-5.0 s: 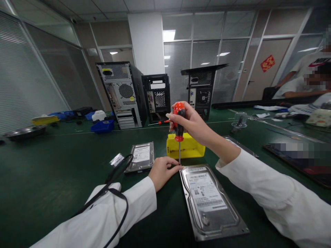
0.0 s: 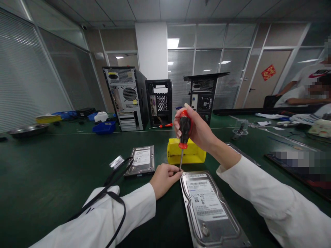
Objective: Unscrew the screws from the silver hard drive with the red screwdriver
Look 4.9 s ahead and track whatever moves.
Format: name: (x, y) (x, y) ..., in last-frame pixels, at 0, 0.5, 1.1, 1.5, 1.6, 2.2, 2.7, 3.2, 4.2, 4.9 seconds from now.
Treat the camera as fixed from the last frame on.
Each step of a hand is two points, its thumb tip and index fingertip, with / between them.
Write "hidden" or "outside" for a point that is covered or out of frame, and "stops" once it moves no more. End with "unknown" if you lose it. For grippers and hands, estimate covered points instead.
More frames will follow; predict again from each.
left hand: (184, 173)/(184, 176) (184, 172)/(184, 176) (183, 172)/(182, 173) (182, 172)/(182, 173) (182, 172)/(181, 173) (184, 172)/(182, 174) (182, 173)/(181, 177) (183, 174)/(182, 177) (175, 176)/(180, 178) (177, 176)/(178, 181)
right hand: (185, 106)/(177, 119) (182, 111)/(175, 117) (181, 109)/(173, 114) (180, 111)/(176, 111) (183, 107)/(174, 112) (185, 109)/(177, 115) (175, 120)/(179, 117) (180, 114)/(175, 119) (184, 110)/(173, 113) (178, 116)/(173, 116)

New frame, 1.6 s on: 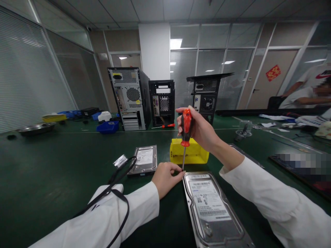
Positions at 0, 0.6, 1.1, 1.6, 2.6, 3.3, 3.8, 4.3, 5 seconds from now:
red and black screwdriver: (186, 135) (187, 135) (187, 136) (184, 136) (185, 136) (183, 135) (184, 136) (223, 106) (210, 162)
left hand: (185, 172)/(184, 173) (187, 171)/(185, 174) (185, 172)/(184, 176) (186, 173)/(185, 177) (178, 175)/(183, 177) (180, 176)/(181, 180) (172, 161)/(176, 158) (172, 164)/(176, 158) (172, 163)/(176, 153)
right hand: (188, 107)/(178, 112) (190, 109)/(182, 114) (179, 119)/(184, 117) (184, 114)/(180, 118) (189, 110)/(177, 113) (183, 116)/(178, 116) (181, 123)/(175, 116) (223, 90)/(223, 80) (209, 168)/(202, 159)

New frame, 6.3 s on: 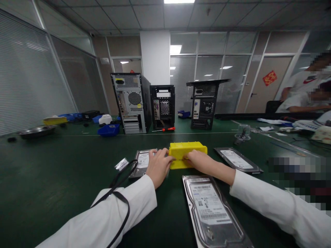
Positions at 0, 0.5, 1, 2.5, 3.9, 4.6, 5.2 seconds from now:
red and black screwdriver: hidden hidden hidden hidden (222, 146) (214, 149) (220, 143)
left hand: (171, 161)/(176, 159) (172, 161)/(176, 159) (171, 161)/(177, 159) (185, 174)/(183, 173) (191, 207)/(191, 201) (190, 194)/(189, 192) (191, 196)/(189, 187)

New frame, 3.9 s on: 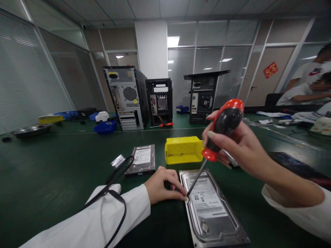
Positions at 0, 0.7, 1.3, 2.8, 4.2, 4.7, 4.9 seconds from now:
red and black screwdriver: (217, 140) (209, 143) (216, 136) (206, 147) (196, 148) (194, 148) (192, 151)
left hand: (187, 202)/(187, 196) (186, 189)/(185, 186) (186, 191)/(184, 182) (191, 205)/(187, 196) (189, 200)/(185, 198) (187, 199)/(185, 198) (189, 202)/(185, 198)
right hand: (210, 131)/(208, 118) (199, 141)/(202, 129) (207, 129)/(211, 123) (194, 145)/(200, 134) (185, 148)/(191, 135) (182, 150)/(190, 136) (182, 153)/(186, 137)

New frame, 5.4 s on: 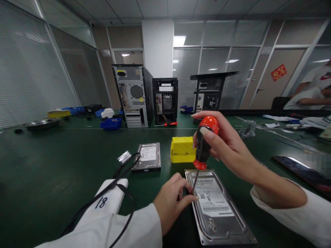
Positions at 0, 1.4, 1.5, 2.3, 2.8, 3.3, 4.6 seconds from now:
left hand: (197, 202)/(192, 199) (197, 200)/(188, 206) (197, 200)/(188, 206) (197, 199)/(186, 207) (198, 199)/(187, 208) (199, 199)/(186, 207) (189, 206)/(187, 211)
right hand: (203, 136)/(195, 120) (203, 128)/(198, 121) (202, 126)/(203, 121) (209, 119)/(195, 130) (203, 124)/(195, 132) (201, 125)/(194, 135) (204, 127)/(197, 121)

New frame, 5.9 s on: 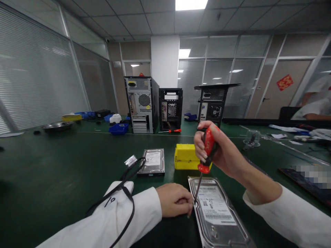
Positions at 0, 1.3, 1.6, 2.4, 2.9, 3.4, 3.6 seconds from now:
right hand: (207, 128)/(199, 130) (202, 135)/(202, 132) (209, 125)/(194, 128) (202, 134)/(203, 134) (201, 136)/(207, 134) (204, 134)/(197, 132) (207, 131)/(202, 132)

